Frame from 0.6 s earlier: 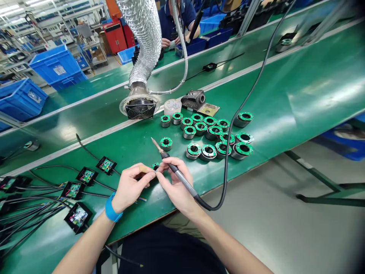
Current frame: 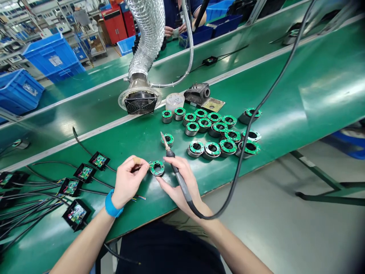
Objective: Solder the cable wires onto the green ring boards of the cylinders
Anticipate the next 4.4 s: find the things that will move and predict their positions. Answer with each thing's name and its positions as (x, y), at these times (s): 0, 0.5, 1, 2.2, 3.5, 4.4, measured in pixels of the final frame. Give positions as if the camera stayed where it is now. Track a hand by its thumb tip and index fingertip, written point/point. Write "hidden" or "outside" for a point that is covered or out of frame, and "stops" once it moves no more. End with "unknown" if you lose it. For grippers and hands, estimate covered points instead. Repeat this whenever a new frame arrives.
soldering iron: (178, 175) (170, 176) (214, 195) (214, 189) (216, 184) (174, 165)
cylinder with green ring board: (157, 169) (154, 173) (154, 171) (157, 168) (158, 167) (146, 176)
cylinder with green ring board: (168, 140) (168, 140) (168, 140) (168, 140) (168, 140) (166, 156)
black circuit box with cables: (100, 161) (102, 160) (103, 159) (106, 156) (107, 157) (88, 163)
left hand: (151, 165)/(149, 170) (152, 169)/(152, 172) (153, 170)/(153, 174) (155, 170)/(154, 174) (153, 170)/(152, 177) (157, 178)/(150, 162)
right hand: (161, 175)/(163, 160) (154, 176)/(158, 158) (189, 180)/(181, 183) (189, 174)/(181, 178) (196, 170)/(186, 174) (166, 158)/(160, 146)

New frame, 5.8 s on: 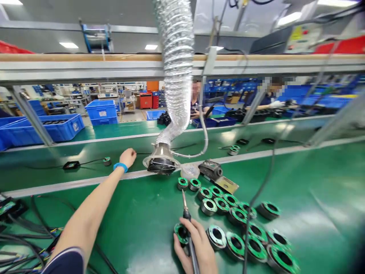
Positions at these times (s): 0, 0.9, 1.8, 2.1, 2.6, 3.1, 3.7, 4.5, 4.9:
soldering iron: (191, 244) outside (197, 264) (186, 261) outside outside outside outside outside
cylinder with green ring board: (182, 232) (180, 245) (181, 246) (176, 252) (176, 260) (178, 259) (185, 258) (192, 257) (194, 257)
black circuit box with cables: hidden (123, 221) (123, 217) (125, 215) (132, 213) (136, 214) (144, 214) (150, 214) (150, 215)
left hand: (138, 151)/(135, 149) (174, 253)/(171, 250) (168, 245)/(164, 252) (168, 245)/(167, 250) (170, 254)/(169, 262) (170, 254)/(169, 261) (172, 254)/(171, 260) stops
right hand: (179, 232)/(181, 219) (181, 255)/(185, 241) (175, 250)/(184, 230) (170, 254)/(170, 230) outside outside outside outside (228, 270)/outside

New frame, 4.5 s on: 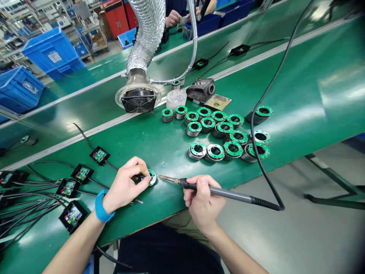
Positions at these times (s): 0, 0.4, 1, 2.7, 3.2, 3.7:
soldering iron: (214, 190) (211, 189) (213, 190) hidden hidden (186, 150)
cylinder with green ring board: (151, 178) (151, 178) (154, 179) (85, 135) (40, 106) (40, 106)
black circuit box with cables: (100, 156) (100, 157) (101, 157) (50, 138) (26, 119) (26, 119)
left hand: (150, 177)/(150, 181) (151, 176)/(148, 181) (150, 176)/(147, 182) (109, 143)/(106, 138) (121, 106)/(119, 98) (125, 111)/(124, 105)
right hand: (201, 175)/(188, 183) (193, 174)/(182, 182) (198, 175)/(186, 181) unknown

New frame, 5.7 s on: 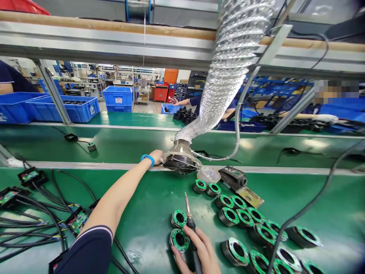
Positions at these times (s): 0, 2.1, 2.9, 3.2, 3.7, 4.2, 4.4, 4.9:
soldering iron: hidden (226, 273) (191, 232) (198, 236) (215, 250) (225, 273) (225, 273) outside
cylinder with green ring board: (179, 219) (179, 219) (180, 216) (186, 224) (192, 230) stops
cylinder with green ring board: hidden (207, 246) hidden hidden hidden hidden hidden (208, 236)
black circuit box with cables: hidden hidden (138, 175) (140, 182) (156, 205) (159, 206) (160, 206) (166, 208)

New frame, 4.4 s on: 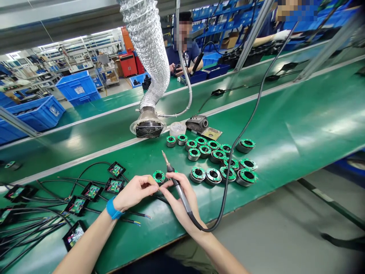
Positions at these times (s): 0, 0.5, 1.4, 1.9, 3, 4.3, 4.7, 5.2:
soldering iron: (180, 192) (185, 192) (204, 197) (209, 195) (206, 195) (207, 194) (199, 193) (183, 185)
black circuit box with cables: (116, 170) (122, 169) (124, 164) (124, 162) (125, 162) (128, 161) (129, 161) (122, 161)
left hand: (161, 187)/(157, 193) (163, 182)/(161, 187) (159, 174)/(159, 178) (160, 173)/(159, 178) (160, 173)/(159, 178) (160, 177)/(161, 182) (161, 177)/(160, 182) (164, 182)/(161, 171)
right hand: (164, 187)/(167, 176) (167, 183)/(173, 175) (186, 184)/(181, 185) (191, 181)/(185, 182) (190, 182)/(184, 184) (190, 182)/(183, 186) (187, 180)/(182, 175) (176, 179)/(174, 165)

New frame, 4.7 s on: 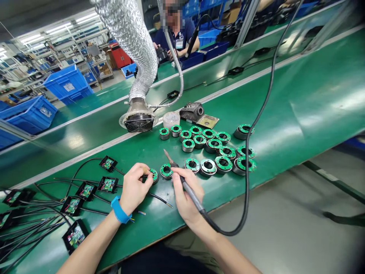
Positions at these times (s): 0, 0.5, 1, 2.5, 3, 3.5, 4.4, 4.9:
soldering iron: (188, 190) (173, 181) (169, 181) (172, 177) (165, 166) (165, 177) (170, 190) (166, 184)
cylinder with green ring board: (152, 176) (149, 176) (104, 127) (78, 141) stops
cylinder with green ring board: (167, 171) (164, 171) (163, 169) (165, 169) (161, 167) (159, 171) (160, 181) (157, 173)
black circuit box with cables: (108, 164) (100, 164) hidden outside stops
black circuit box with cables: (173, 95) (173, 95) (173, 95) (173, 95) hidden hidden (103, 150) (94, 147)
left hand: (151, 174)/(151, 179) (155, 179)/(152, 168) (110, 132)/(107, 129) (120, 128)/(118, 128) unknown
right hand: (176, 176)/(171, 171) (167, 175)/(163, 161) (166, 174)/(160, 160) (166, 173)/(162, 161) (162, 175)/(157, 157) (164, 175)/(157, 160) (160, 181)/(160, 169) (162, 176)/(158, 164)

